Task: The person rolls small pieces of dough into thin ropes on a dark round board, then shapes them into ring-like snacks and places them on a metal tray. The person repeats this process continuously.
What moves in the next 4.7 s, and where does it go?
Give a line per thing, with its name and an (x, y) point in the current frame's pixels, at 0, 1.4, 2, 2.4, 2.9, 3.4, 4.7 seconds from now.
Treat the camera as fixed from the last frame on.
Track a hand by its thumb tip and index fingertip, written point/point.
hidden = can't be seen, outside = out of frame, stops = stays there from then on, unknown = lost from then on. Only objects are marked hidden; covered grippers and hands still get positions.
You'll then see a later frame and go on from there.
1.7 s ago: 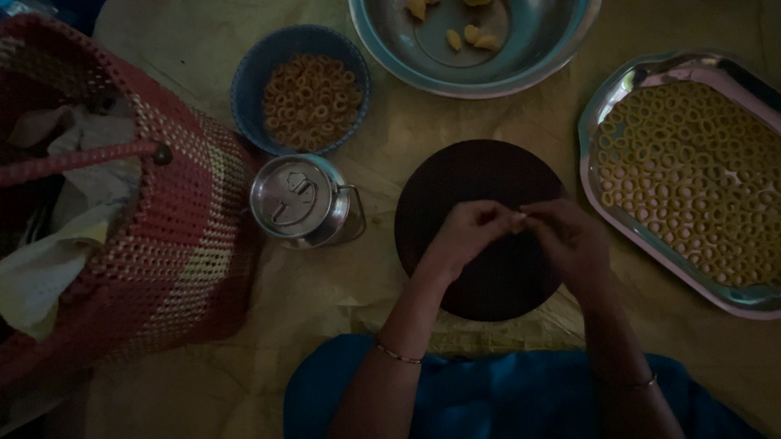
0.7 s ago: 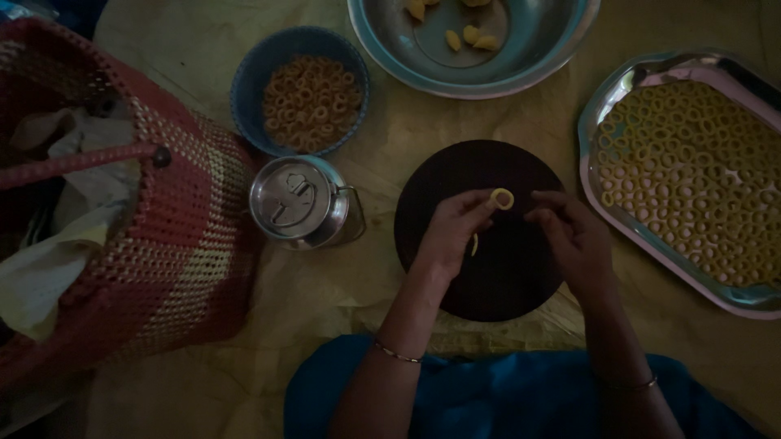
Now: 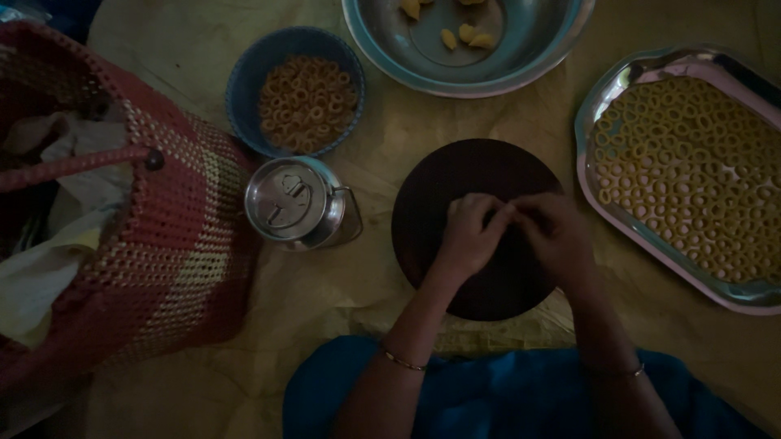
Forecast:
thin yellow dough piece: hidden (492, 203) (492, 203) (491, 202) (490, 203) (488, 204) (508, 200)
left hand: (509, 210)/(503, 212) (484, 191)/(485, 186) (484, 190)/(486, 187) (482, 188)/(485, 185) (477, 188)/(482, 189) (478, 188)/(480, 189) (501, 205)/(504, 202)
right hand: (519, 217)/(516, 203) (618, 210)/(624, 204) (626, 207)/(625, 205) (621, 210)/(622, 204) (504, 211)/(508, 198) (504, 207)/(505, 197) (522, 213)/(523, 198)

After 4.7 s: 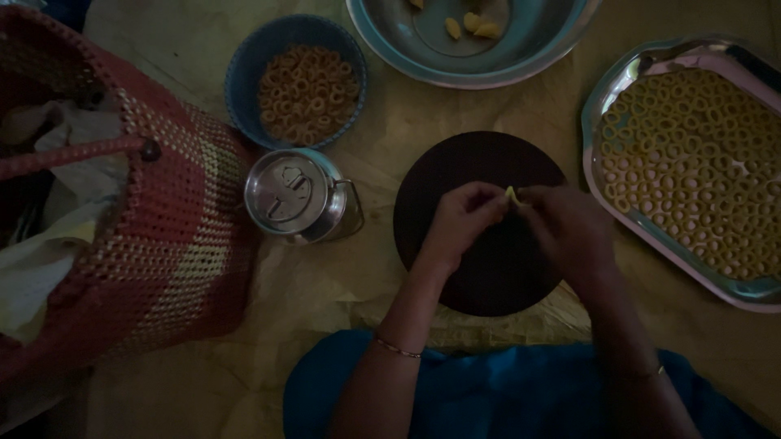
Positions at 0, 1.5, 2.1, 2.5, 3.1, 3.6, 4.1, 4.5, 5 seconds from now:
thin yellow dough piece: (511, 195) (510, 210) (509, 213) (519, 217) (522, 217) (519, 219) (508, 199) (498, 195) (495, 189)
left hand: (504, 200)/(507, 196) (505, 200)/(510, 207) (507, 208)/(511, 214) (499, 207)/(502, 208) (519, 213)/(523, 202) (515, 214)/(512, 216) (503, 198)/(508, 199) (494, 190)/(498, 193) (482, 183)/(493, 191)
right hand: (525, 209)/(527, 193) (533, 201)/(526, 187) (515, 218)/(512, 206) (525, 217)/(524, 208) (531, 214)/(531, 186) (536, 206)/(532, 185) (539, 201)/(534, 185) (532, 205)/(528, 191) (526, 209)/(523, 194)

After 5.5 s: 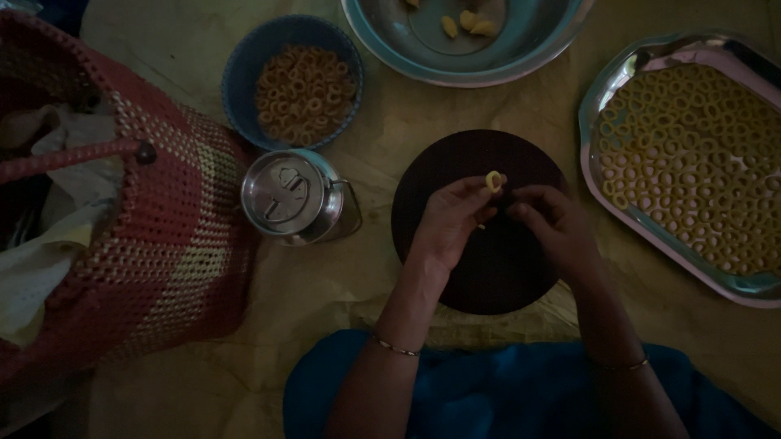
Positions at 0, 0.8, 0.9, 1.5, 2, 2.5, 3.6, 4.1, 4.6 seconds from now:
thin yellow dough piece: (494, 182) (492, 187) (493, 192) (513, 196) hidden hidden hidden hidden hidden
left hand: (486, 188)/(495, 178) (483, 180)/(496, 184) (481, 179)/(494, 186) (501, 192)/(503, 186) (483, 184)/(486, 176) (466, 184)/(468, 171) (466, 182)/(469, 171) (470, 185)/(473, 174) (467, 186)/(467, 179)
right hand: (522, 209)/(518, 196) (522, 203)/(517, 190) (525, 199)/(520, 184) (522, 198)/(521, 188) (653, 212)/(665, 208) (640, 213)/(651, 205) (649, 214)/(638, 210) (656, 218)/(639, 215) (658, 217)/(648, 214)

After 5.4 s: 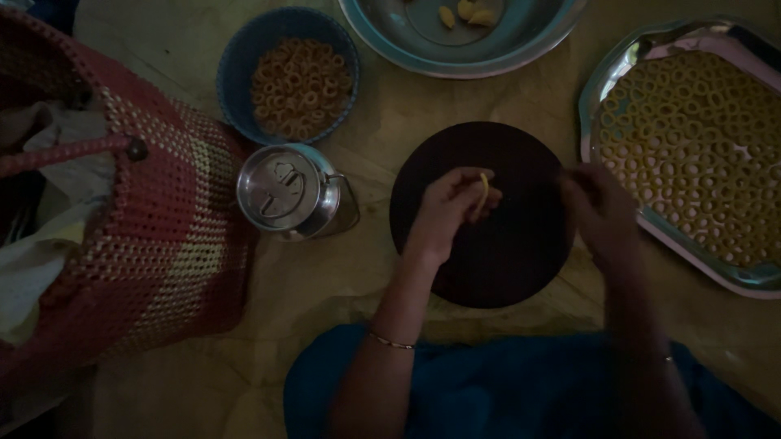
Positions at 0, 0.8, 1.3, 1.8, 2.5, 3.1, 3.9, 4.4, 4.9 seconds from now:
thin yellow dough piece: (484, 191) hidden hidden (452, 191) (485, 231) (515, 215) (520, 192) (512, 208) (497, 196)
left hand: (480, 182)/(491, 177) (436, 166)/(434, 154) (451, 167)/(452, 158) (438, 159)/(443, 151) (450, 163)/(452, 156) (513, 214)/(517, 219) (516, 201)/(518, 192) (511, 189)/(521, 197) (483, 174)/(505, 177)
right hand: (565, 183)/(567, 171) (432, 189)/(441, 136) (455, 281)/(463, 221) (430, 154)/(435, 107) (517, 235)/(519, 208) (527, 226)/(526, 216) (528, 219)/(525, 185) (547, 209)/(523, 188) (543, 204)/(516, 198)

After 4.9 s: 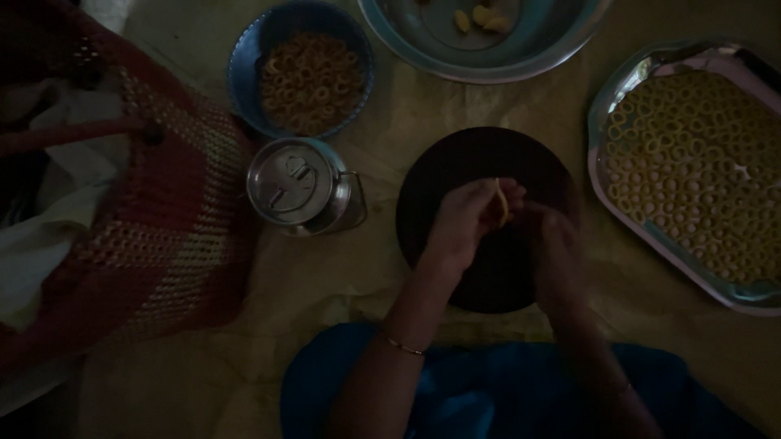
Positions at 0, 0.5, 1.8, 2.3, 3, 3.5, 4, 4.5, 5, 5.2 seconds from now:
thin yellow dough piece: (502, 202) (499, 205) (543, 194) (544, 201) (556, 197) (544, 193) (534, 200) (528, 200) stops
left hand: (491, 180)/(511, 184) (494, 186)/(506, 185) (525, 213)/(526, 202) (528, 219)/(529, 214) (535, 218)/(538, 207) (517, 197)/(521, 184) (512, 188)/(519, 180) (521, 193)/(528, 184) (520, 195)/(528, 189) (522, 197)/(529, 194)
right hand: (549, 213)/(521, 206) (507, 230)/(511, 212) (558, 190)/(574, 164) (563, 194)/(577, 171) (581, 188)/(596, 163) (580, 193)/(591, 170) (560, 204)/(563, 191) (544, 204)/(541, 195) (539, 207)/(554, 181) (537, 209)/(551, 182)

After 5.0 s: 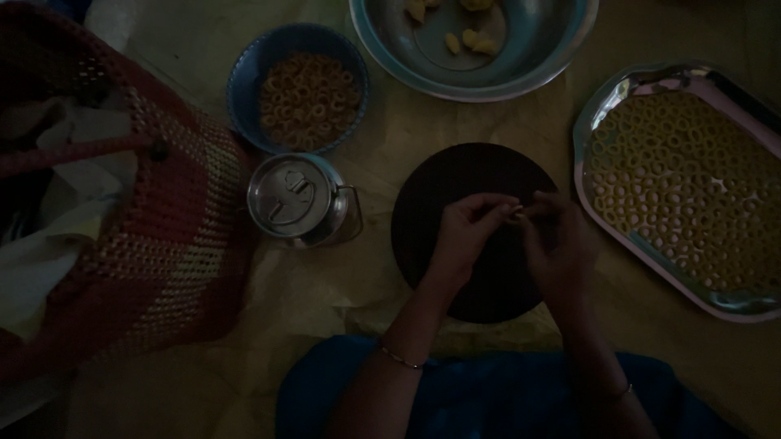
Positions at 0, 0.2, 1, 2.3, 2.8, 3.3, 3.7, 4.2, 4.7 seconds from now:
thin yellow dough piece: (516, 215) (516, 216) (504, 225) (503, 223) (503, 219) (506, 216) (494, 203) stops
left hand: (509, 207)/(516, 202) (511, 209)/(518, 206) (498, 211)/(505, 207) (503, 222)/(500, 222) (502, 225)/(503, 218) (496, 209)/(507, 211) (486, 197)/(497, 201) (490, 203)/(496, 196) (484, 194)/(492, 203)
right hand: (527, 218)/(540, 194) (525, 220)/(537, 195) (515, 225)/(513, 219) (517, 229)/(524, 206) (520, 223)/(526, 201) (527, 214)/(537, 193) (546, 212)/(554, 191) (534, 214)/(540, 198) (525, 216)/(526, 203)

